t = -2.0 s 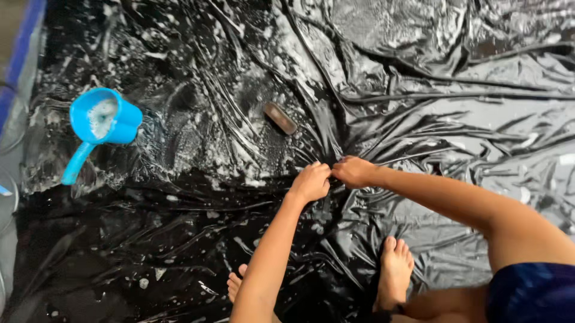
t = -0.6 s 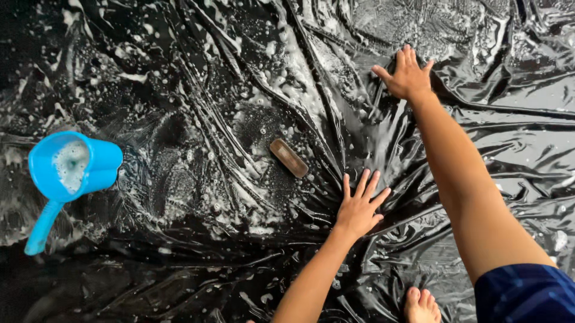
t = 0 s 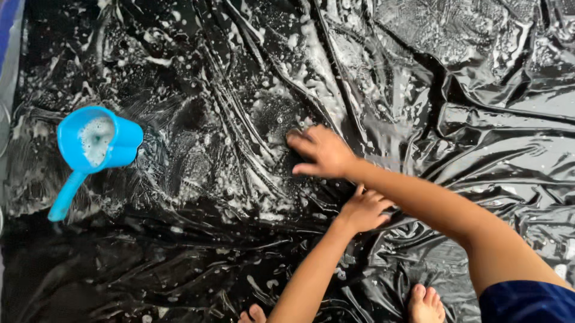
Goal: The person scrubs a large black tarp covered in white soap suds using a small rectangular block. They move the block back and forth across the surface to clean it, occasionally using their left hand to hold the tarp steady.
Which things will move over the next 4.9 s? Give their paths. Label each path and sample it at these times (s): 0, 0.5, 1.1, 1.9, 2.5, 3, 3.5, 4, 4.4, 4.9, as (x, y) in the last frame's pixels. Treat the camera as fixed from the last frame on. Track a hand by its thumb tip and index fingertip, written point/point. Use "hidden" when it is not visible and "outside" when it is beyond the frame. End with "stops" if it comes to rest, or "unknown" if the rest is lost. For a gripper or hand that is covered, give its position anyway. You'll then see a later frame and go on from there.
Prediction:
small brown rectangular scrub brush: (302, 144) (352, 94) (309, 113) (361, 185) (353, 153) (351, 132) (314, 150) (345, 212) (363, 212) (407, 153)
left hand: (395, 223)/(398, 208) (362, 196)/(342, 165) (344, 188)/(326, 157) (363, 228)/(332, 173) (341, 226)/(304, 176) (313, 230)/(284, 174) (286, 210)/(271, 168) (311, 196)/(298, 174) (352, 225)/(328, 174) (370, 226)/(353, 172)
right hand: (293, 178)/(286, 142) (346, 117)/(331, 102) (318, 127)/(294, 108) (372, 201)/(353, 185) (356, 165)/(343, 147) (351, 147)/(340, 124) (323, 159)/(307, 140) (359, 219)/(336, 212) (377, 223)/(355, 212) (405, 170)/(398, 149)

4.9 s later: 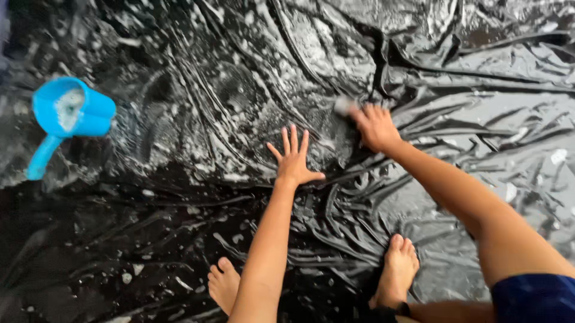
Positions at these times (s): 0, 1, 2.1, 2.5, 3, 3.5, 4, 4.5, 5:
small brown rectangular scrub brush: (350, 110) (329, 110) (317, 96) (309, 121) (345, 97) (350, 125) (344, 126) (337, 142) (368, 90)
left hand: (326, 184)/(308, 134) (315, 151)/(322, 146) (317, 162)/(322, 150) (317, 159)/(305, 136) (312, 164)/(300, 136) (301, 161)/(298, 133) (301, 162)/(302, 137) (306, 165)/(304, 140) (318, 162)/(307, 139)
right hand: (352, 128)/(344, 109) (332, 123)/(319, 106) (319, 113)/(312, 92) (317, 137)/(303, 118) (341, 115)/(340, 90) (352, 146)/(344, 124) (359, 140)/(351, 117) (352, 156)/(334, 141) (364, 108)/(366, 82)

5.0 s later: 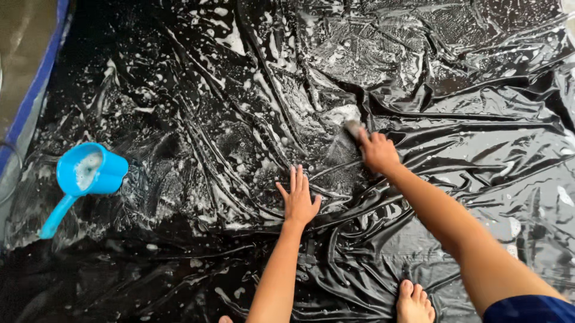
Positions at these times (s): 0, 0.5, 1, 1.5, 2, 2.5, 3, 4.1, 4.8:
small brown rectangular scrub brush: (358, 134) (338, 140) (347, 120) (327, 114) (321, 84) (322, 98) (367, 109) (355, 121) (361, 122)
large black tarp: (275, 184) (275, 184) (286, 167) (287, 164) (287, 164) (287, 164) (287, 164) (287, 164) (305, 183)
left hand: (319, 203)/(307, 181) (332, 175)/(334, 170) (334, 173)/(331, 176) (334, 167)/(326, 152) (339, 166)/(329, 147) (348, 177)/(330, 148) (325, 186)/(325, 153) (341, 180)/(328, 152) (365, 219)/(363, 216)
right hand: (357, 150)/(356, 127) (340, 161)/(332, 138) (343, 139)/(336, 123) (333, 130)/(323, 117) (326, 101)/(316, 85) (327, 113)/(317, 102) (365, 130)/(356, 112) (358, 136)/(348, 119) (383, 211)/(384, 210)

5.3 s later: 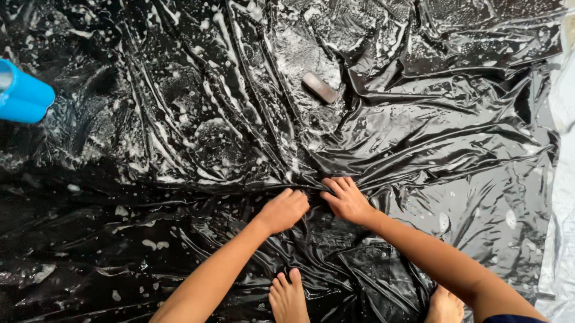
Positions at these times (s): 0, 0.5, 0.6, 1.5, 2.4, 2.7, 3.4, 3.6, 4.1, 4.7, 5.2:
small brown rectangular scrub brush: (320, 88) (320, 88) (320, 88) (321, 124) (287, 199) (327, 144) (358, 134) (343, 179) (368, 132) stops
large black tarp: (252, 157) (251, 161) (251, 161) (246, 162) (246, 162) (246, 162) (246, 162) (246, 163) (260, 162) (272, 158) (272, 158)
left hand: (306, 213)/(304, 211) (313, 236)/(314, 231) (314, 241)/(316, 237) (298, 206)/(288, 187) (273, 211)/(259, 168) (277, 213)/(259, 169) (330, 223)/(329, 209) (333, 218)/(332, 214) (334, 234)/(325, 230) (384, 179)/(382, 158) (380, 185)/(379, 183)
right hand: (327, 202)/(323, 199) (316, 220)/(321, 219) (315, 175)/(322, 174) (328, 124)/(312, 125) (297, 208)/(280, 202) (333, 157)/(321, 146) (356, 151)/(351, 134) (354, 185)/(337, 180) (369, 143)/(357, 130) (385, 151)/(386, 133) (400, 168)/(404, 170)

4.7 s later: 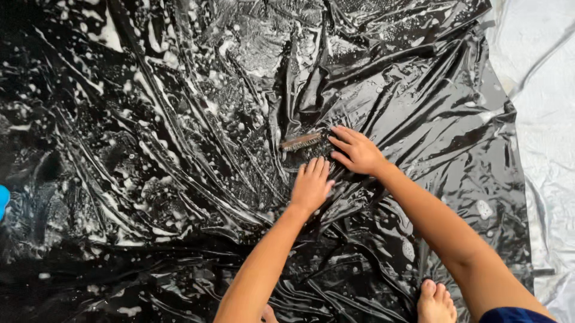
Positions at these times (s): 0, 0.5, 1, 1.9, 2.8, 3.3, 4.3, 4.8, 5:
small brown rectangular scrub brush: (301, 142) (301, 142) (301, 142) (290, 142) (262, 106) (281, 57) (281, 81) (285, 53) (298, 66)
large black tarp: (211, 197) (213, 197) (214, 193) (203, 158) stops
left hand: (337, 185)/(330, 164) (336, 191)/(335, 190) (351, 176)/(358, 166) (300, 178)/(279, 153) (291, 161)/(264, 142) (265, 128)/(247, 110) (265, 130)/(247, 111) (276, 132)/(264, 114) (277, 133)/(264, 115)
right hand: (326, 159)/(324, 140) (348, 171)/(353, 172) (374, 151)/(376, 153) (303, 156)/(292, 150) (258, 112)/(268, 120) (286, 70)/(275, 58) (291, 96)/(281, 90) (297, 68)/(282, 57) (304, 74)/(296, 60)

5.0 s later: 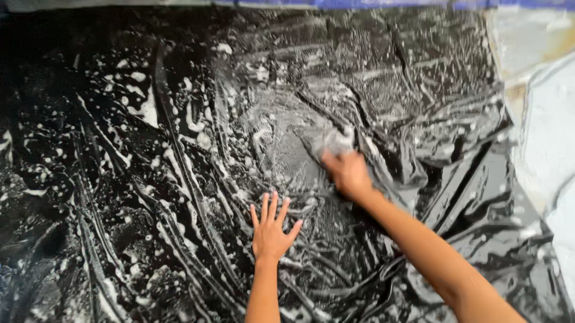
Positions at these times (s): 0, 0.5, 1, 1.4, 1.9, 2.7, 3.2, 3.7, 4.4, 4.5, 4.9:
small brown rectangular scrub brush: (329, 160) (318, 181) (364, 158) (376, 158) (357, 178) (373, 138) (330, 180) (341, 240) (311, 207) (289, 257) (326, 272)
left hand: (303, 225)/(290, 204) (319, 222)/(297, 209) (338, 249)/(323, 222) (341, 253)/(334, 226) (340, 259)/(322, 229) (339, 262)/(324, 232) (342, 261)/(321, 230) (326, 259)/(318, 236) (291, 265)/(278, 242) (283, 269)/(268, 250) (300, 275)/(286, 253)
right hand: (333, 167)/(327, 154) (344, 174)/(337, 158) (368, 174)/(362, 155) (375, 176)/(377, 155) (372, 192)/(354, 177) (368, 155)/(369, 137) (340, 192)/(322, 181) (363, 253)/(342, 246) (316, 225)/(303, 210) (300, 272)/(281, 265) (343, 288)/(322, 278)

